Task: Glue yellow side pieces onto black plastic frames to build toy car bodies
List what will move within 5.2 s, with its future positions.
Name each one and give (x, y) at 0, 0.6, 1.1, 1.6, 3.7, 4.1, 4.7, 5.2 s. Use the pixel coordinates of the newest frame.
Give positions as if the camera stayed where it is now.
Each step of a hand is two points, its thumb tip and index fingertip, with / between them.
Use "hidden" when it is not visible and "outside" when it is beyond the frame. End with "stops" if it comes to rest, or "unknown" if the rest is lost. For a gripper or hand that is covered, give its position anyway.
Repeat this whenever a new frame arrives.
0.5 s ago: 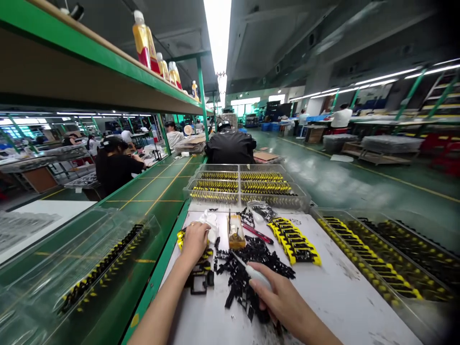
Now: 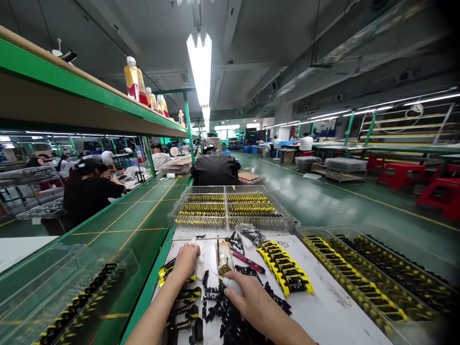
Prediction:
small white glue bottle: (232, 286) (206, 266) (212, 266) (212, 269) hidden outside outside outside
yellow and black toy car body: (184, 310) (184, 310) (184, 310) (184, 310) (188, 314) (180, 317) (185, 341) (176, 339)
left hand: (203, 256)/(200, 254) (191, 253)/(196, 254) (196, 256)/(200, 260) (195, 255)/(200, 259) (185, 309)/(188, 305) outside outside/(179, 342) (167, 335)/(169, 334)
right hand: (229, 288)/(224, 278) (206, 268)/(205, 262) (208, 267)/(208, 259) (209, 272)/(208, 264) unknown

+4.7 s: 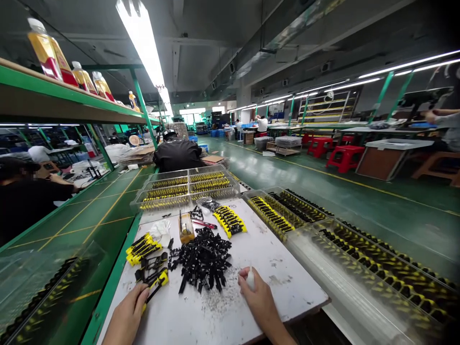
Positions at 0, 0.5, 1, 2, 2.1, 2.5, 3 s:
small white glue bottle: (250, 279) (245, 271) (232, 254) (228, 275) (228, 279) (230, 282) (226, 292)
yellow and black toy car body: (155, 286) (147, 285) (136, 299) (187, 284) (196, 283) (202, 281) (205, 282)
left hand: (147, 289)/(150, 287) (137, 283)/(140, 285) (121, 291)/(127, 295) (189, 288)/(193, 286) (196, 287)/(201, 288) (202, 288)/(205, 286) (210, 284)/(211, 291)
right hand: (241, 276)/(241, 277) (236, 271)/(236, 272) (227, 257)/(225, 254) (213, 280)/(212, 270) (215, 280)/(213, 271) (218, 282)/(217, 278) (223, 289)/(214, 283)

